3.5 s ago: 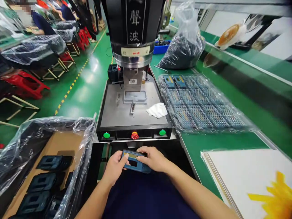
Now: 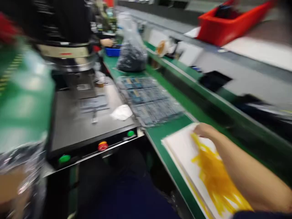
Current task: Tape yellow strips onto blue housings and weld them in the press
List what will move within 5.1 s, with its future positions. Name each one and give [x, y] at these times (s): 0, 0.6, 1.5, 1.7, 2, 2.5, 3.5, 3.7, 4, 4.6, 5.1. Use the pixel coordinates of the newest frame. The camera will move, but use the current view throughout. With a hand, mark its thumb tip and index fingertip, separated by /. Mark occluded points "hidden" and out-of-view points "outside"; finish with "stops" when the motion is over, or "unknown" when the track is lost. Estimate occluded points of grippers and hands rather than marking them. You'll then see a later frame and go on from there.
blue plastic housing: hidden outside outside outside outside [84, 180] [91, 171] [91, 171] [91, 172] [90, 177] [99, 178]
yellow strip: hidden hidden hidden [110, 154] [104, 156] [105, 160] [97, 167] [96, 167] [97, 166] [99, 171] [103, 182]

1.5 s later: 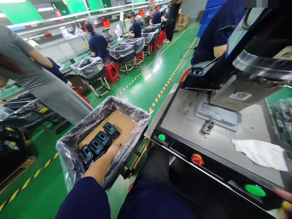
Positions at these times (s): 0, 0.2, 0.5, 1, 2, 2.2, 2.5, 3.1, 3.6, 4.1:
blue plastic housing: [117, 147] [118, 146] [125, 136] [184, 176] [198, 179] [198, 179] [196, 179] [201, 185] [213, 199] [232, 202]
yellow strip: hidden [244, 196] [221, 184] [219, 187] [210, 185] [210, 184] [211, 184] [208, 189] [211, 207] [218, 201]

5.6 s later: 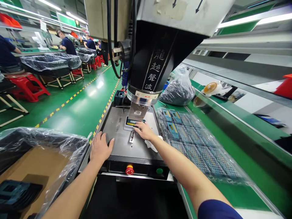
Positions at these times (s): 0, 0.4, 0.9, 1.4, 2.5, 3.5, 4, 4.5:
blue plastic housing: [135, 123] [137, 124] [137, 124] [137, 124] [136, 123] [135, 127] [143, 198] [135, 196]
yellow strip: [132, 125] [134, 125] [134, 125] [134, 125] hidden [132, 130] [141, 187] [135, 186]
left hand: [112, 139]/[105, 134] [111, 141]/[104, 135] [111, 184]/[103, 170] [111, 167]/[104, 154] [112, 139]/[105, 132] [111, 138]/[106, 131] [135, 180]/[133, 174] [132, 184]/[126, 175]
right hand: [135, 128]/[133, 126] [135, 137]/[138, 130] [146, 188]/[155, 174] [156, 188]/[157, 176] [139, 127]/[141, 121] [136, 133]/[137, 134] [143, 184]/[148, 190] [140, 188]/[133, 186]

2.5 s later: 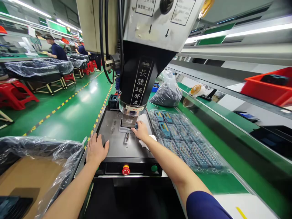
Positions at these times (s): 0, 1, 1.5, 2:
blue plastic housing: [130, 125] [129, 128] [139, 192] [131, 193]
yellow strip: hidden [126, 131] [136, 182] [131, 184]
left hand: [107, 141]/[100, 135] [107, 140]/[101, 134] [131, 176]/[129, 172] [128, 182]/[123, 174]
right hand: [133, 128]/[135, 123] [130, 133]/[131, 135] [138, 179]/[143, 185] [135, 185]/[129, 184]

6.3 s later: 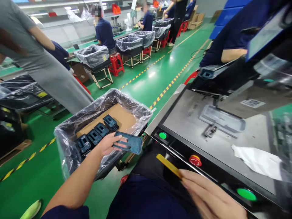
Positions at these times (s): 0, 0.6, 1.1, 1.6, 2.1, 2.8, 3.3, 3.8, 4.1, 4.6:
blue plastic housing: [127, 143] [183, 177] [188, 181] [189, 182] [186, 174] [194, 176] [205, 180] [243, 126] [232, 119] [229, 119]
yellow strip: [169, 166] [176, 179] [179, 182] [178, 182] [189, 180] [183, 180] [195, 182] [231, 126] [221, 119] [219, 118]
left hand: [122, 134]/[123, 137] [169, 154]/[169, 160] [175, 158]/[175, 167] [175, 158]/[176, 167] [171, 154]/[173, 159] [193, 181]/[181, 162] [194, 175]/[187, 160] [183, 123]/[175, 112] stops
right hand: [187, 188]/[178, 179] [197, 205]/[186, 196] [200, 208]/[187, 199] [199, 209]/[186, 199] [208, 183]/[200, 180] [195, 181]/[191, 181] [214, 202]/[218, 170] [248, 138]/[255, 124] [236, 129]/[236, 117] [226, 121]/[224, 119]

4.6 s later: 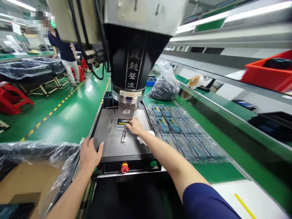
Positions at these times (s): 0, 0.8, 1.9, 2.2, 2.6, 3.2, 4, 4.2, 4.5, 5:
blue plastic housing: [125, 122] [128, 122] [128, 122] [126, 123] [125, 122] [125, 122] [125, 204] [122, 206] [122, 204] [123, 207]
yellow strip: [123, 123] [125, 124] hidden hidden hidden [122, 123] [123, 196] [120, 198] [121, 197] [124, 197]
left hand: [101, 143]/[93, 138] [103, 185]/[92, 172] [107, 142]/[100, 135] [107, 142]/[100, 136] [107, 142]/[100, 136] [107, 143]/[101, 137] [116, 190]/[115, 193] [116, 195]/[114, 198] [114, 192]/[113, 193] [114, 185]/[113, 178]
right hand: [125, 124]/[125, 123] [146, 170]/[154, 160] [137, 136]/[139, 127] [129, 127]/[131, 121] [127, 125]/[129, 120] [126, 124]/[127, 125] [128, 197]/[128, 194] [126, 197]/[124, 194] [125, 196]/[123, 194] [131, 189]/[124, 193]

